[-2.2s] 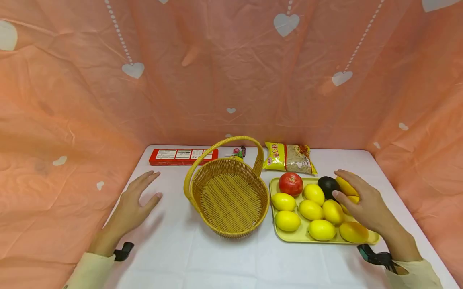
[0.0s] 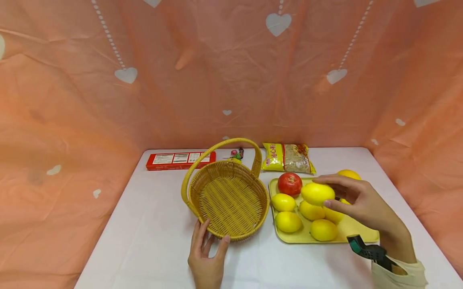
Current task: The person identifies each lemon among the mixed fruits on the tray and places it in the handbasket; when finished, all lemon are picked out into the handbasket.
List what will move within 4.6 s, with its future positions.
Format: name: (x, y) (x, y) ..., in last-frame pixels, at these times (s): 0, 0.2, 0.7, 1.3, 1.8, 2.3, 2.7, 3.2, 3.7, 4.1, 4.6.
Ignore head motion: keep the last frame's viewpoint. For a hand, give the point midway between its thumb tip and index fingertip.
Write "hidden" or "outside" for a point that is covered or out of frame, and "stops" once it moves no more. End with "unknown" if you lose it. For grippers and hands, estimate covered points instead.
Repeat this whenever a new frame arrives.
yellow lemon: (318, 193) (293, 185) (250, 204) (226, 224) (220, 218) stops
yellow lemon: (352, 203) (352, 203) (352, 203) (352, 203) (352, 203) (352, 203) (352, 203) (356, 203) (355, 204) (352, 205) (318, 197)
right hand: (318, 194) (294, 185) (247, 203) (221, 221) (261, 203) (344, 197) (356, 199) (355, 202) (354, 203) (352, 203) (317, 195)

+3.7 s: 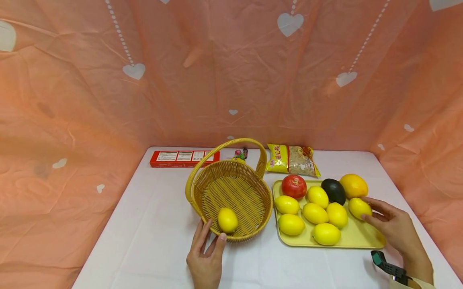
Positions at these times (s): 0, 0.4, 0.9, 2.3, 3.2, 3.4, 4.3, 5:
yellow lemon: (360, 209) (357, 210) (323, 201) (232, 225) stops
yellow lemon: (337, 215) (337, 215) (337, 215) (337, 215) (337, 215) (337, 215) (341, 212) (275, 207)
right hand: (358, 208) (356, 208) (322, 198) (246, 207) (350, 212) (343, 216) (340, 208) (273, 205)

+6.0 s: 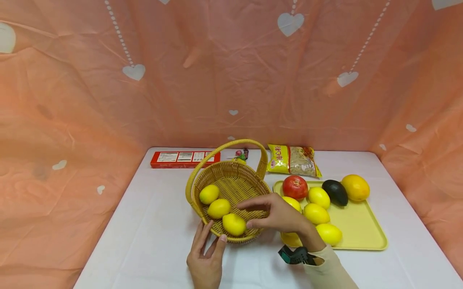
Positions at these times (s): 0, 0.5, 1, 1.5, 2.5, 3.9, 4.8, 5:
yellow lemon: (329, 234) (329, 234) (329, 234) (327, 235) (292, 206) (243, 226) stops
yellow lemon: (316, 214) (316, 214) (316, 214) (316, 214) (316, 214) (316, 214) (321, 224) (323, 223)
right hand: (240, 216) (301, 214) (335, 224) (329, 231) (292, 204) (255, 208) (313, 220) (320, 221)

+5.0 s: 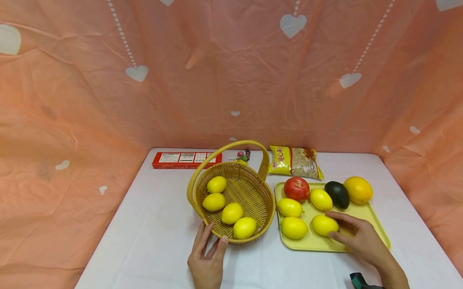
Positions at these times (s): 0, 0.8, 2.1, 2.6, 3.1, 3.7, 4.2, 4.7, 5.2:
yellow lemon: (325, 226) (292, 209) (248, 223) (240, 224) stops
yellow lemon: (294, 228) (294, 228) (294, 228) (294, 228) (297, 232) (294, 218) (267, 213) (252, 210) (255, 207)
right hand: (322, 223) (293, 205) (243, 220) (284, 218) (293, 232) (294, 216) (265, 211) (248, 211) (263, 202)

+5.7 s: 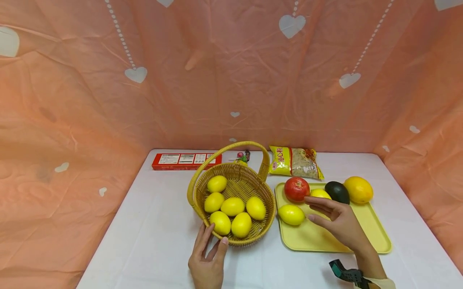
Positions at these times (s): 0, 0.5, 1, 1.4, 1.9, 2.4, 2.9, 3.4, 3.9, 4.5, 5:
yellow lemon: (292, 214) (292, 214) (292, 217) (287, 212) (260, 218) (250, 226) (246, 227) stops
yellow lemon: (320, 196) (320, 196) (320, 196) (320, 196) (320, 196) (320, 196) (320, 196) (320, 198) (320, 200) (317, 210) (304, 209)
right hand: (304, 206) (296, 213) (293, 215) (290, 209) (256, 216) (247, 226) (243, 218) (305, 200) (320, 194) (314, 206) (301, 207)

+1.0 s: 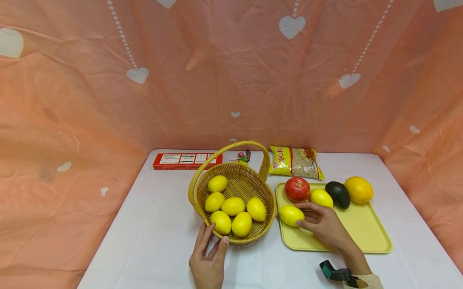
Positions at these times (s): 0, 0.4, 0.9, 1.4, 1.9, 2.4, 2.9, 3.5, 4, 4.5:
yellow lemon: (292, 216) (287, 211) (260, 217) (250, 226) (247, 227) stops
yellow lemon: (322, 198) (322, 198) (322, 198) (322, 198) (322, 198) (321, 199) (320, 200) (317, 209) (304, 209) (266, 214)
right hand: (293, 214) (290, 209) (257, 215) (247, 226) (243, 217) (305, 199) (320, 194) (314, 206) (302, 207) (259, 214)

